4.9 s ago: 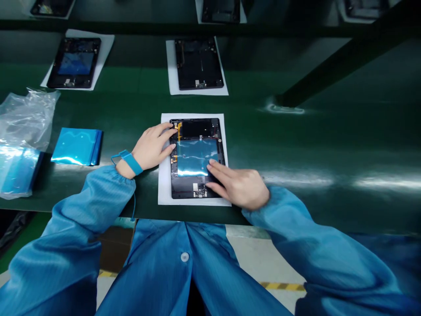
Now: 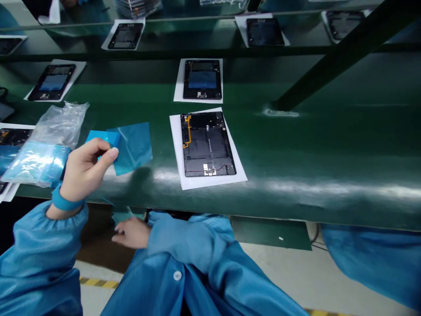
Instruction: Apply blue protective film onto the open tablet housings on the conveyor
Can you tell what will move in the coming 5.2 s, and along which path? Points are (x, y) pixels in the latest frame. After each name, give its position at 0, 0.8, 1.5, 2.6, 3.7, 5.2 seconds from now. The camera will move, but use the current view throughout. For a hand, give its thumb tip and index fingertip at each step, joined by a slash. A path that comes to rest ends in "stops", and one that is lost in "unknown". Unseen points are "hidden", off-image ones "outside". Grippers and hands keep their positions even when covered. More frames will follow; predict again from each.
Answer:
black tablet housing on white sheet: (207, 144) (207, 144) (209, 143) (198, 144) (197, 143) (201, 144)
blue protective film: (130, 147) (155, 162) (217, 135) (203, 150) (201, 149) (199, 147)
left hand: (116, 153)/(109, 159) (151, 160)/(144, 144) (187, 170)/(186, 163) (179, 177)/(177, 173) (180, 178)/(177, 174) (188, 154)/(192, 150)
right hand: (107, 239)/(119, 234) (180, 168)/(171, 167) (228, 135)/(237, 138) (215, 151)/(220, 152) (213, 151)/(219, 152) (220, 135)/(229, 142)

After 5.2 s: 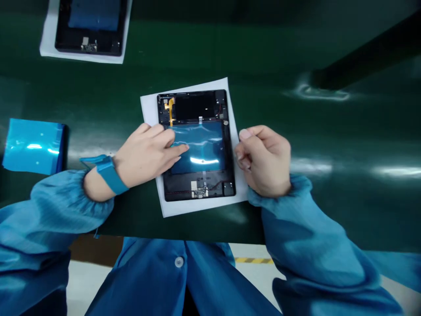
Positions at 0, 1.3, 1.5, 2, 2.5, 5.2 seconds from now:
black tablet housing on white sheet: (196, 145) (196, 145) (196, 145) (205, 146) (204, 150) (206, 0)
blue protective film: (199, 147) (205, 143) (205, 143) (205, 143) (202, 143) (206, 0)
left hand: (181, 154)/(187, 146) (173, 124)/(175, 102) (173, 124)/(175, 101) (175, 115)/(176, 87) (191, 90)/(190, 89) unknown
right hand: (236, 130)/(245, 139) (188, 181)/(188, 151) (199, 160)/(208, 128) (218, 190)/(220, 162) (241, 150)/(244, 133) (188, 112)/(178, 109)

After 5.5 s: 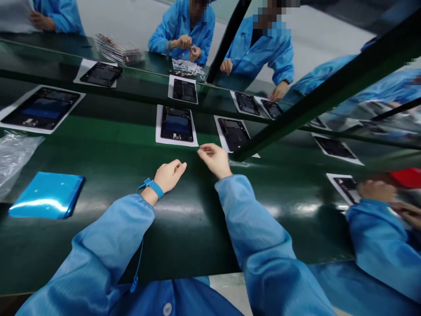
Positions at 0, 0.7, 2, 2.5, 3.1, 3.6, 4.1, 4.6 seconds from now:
black tablet housing on white sheet: (235, 134) (226, 131) (182, 201) (180, 198) stops
blue protective film: hidden hidden hidden (60, 195) (136, 233) (142, 227) (138, 226) (130, 222)
left hand: (184, 163)/(180, 174) (187, 169)/(184, 176) (136, 211)/(128, 204) (76, 196)/(61, 202) (147, 243)/(140, 251) (155, 245)/(147, 253) (146, 246)/(139, 253) (144, 244)/(138, 252)
right hand: (198, 152)/(199, 148) (223, 141)/(226, 136) (200, 208)/(201, 208) (208, 202)/(209, 197) (132, 252)/(133, 227) (150, 256)/(143, 247) (143, 258)/(138, 235) (144, 249)/(136, 238)

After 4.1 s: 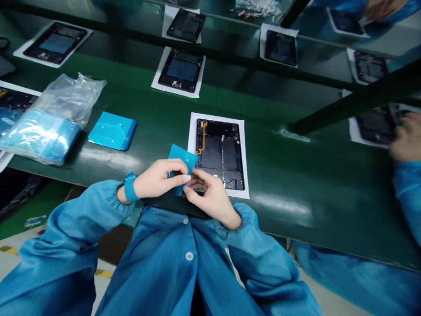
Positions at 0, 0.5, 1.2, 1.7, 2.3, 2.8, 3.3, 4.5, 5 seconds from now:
blue protective film: (182, 164) (174, 161) (180, 169) (186, 164) (191, 165) (174, 164) (171, 164) (167, 154) (136, 112)
pale blue film backing: hidden hidden hidden hidden hidden hidden hidden (192, 152) (112, 230)
left hand: (190, 178)/(182, 184) (187, 177)/(179, 184) (174, 172)/(161, 176) (171, 162)/(160, 166) (181, 167)/(170, 172) (189, 173)/(181, 177) (185, 173)/(178, 179) (160, 158)/(155, 163) (120, 124)/(112, 130)
right hand: (184, 189)/(179, 173) (183, 185)/(177, 175) (187, 172)/(190, 152) (197, 167)/(199, 166) (199, 164)/(205, 156) (182, 177)/(181, 167) (185, 181)/(176, 164) (206, 160)/(202, 159) (133, 229)/(132, 235)

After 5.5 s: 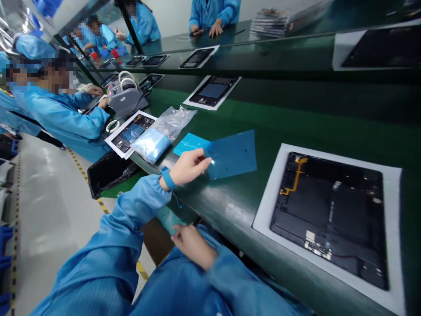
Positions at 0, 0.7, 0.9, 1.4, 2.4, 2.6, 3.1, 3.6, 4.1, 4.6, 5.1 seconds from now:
blue protective film: (230, 155) (265, 189) (277, 201) (294, 200) (321, 200) (321, 202) (324, 207) (323, 206) (324, 207) (321, 209) (318, 208)
left hand: (215, 160)/(203, 165) (269, 222)/(276, 220) (264, 214)/(283, 202) (275, 195)/(267, 181) (266, 187)/(273, 187) (267, 189)/(273, 190) (268, 193)/(274, 194) (268, 193)/(274, 196) (268, 194)/(274, 195) (268, 193)/(274, 193) (268, 192)/(273, 192)
right hand: (171, 234)/(169, 229) (272, 211)/(263, 194) (287, 209)/(270, 204) unknown

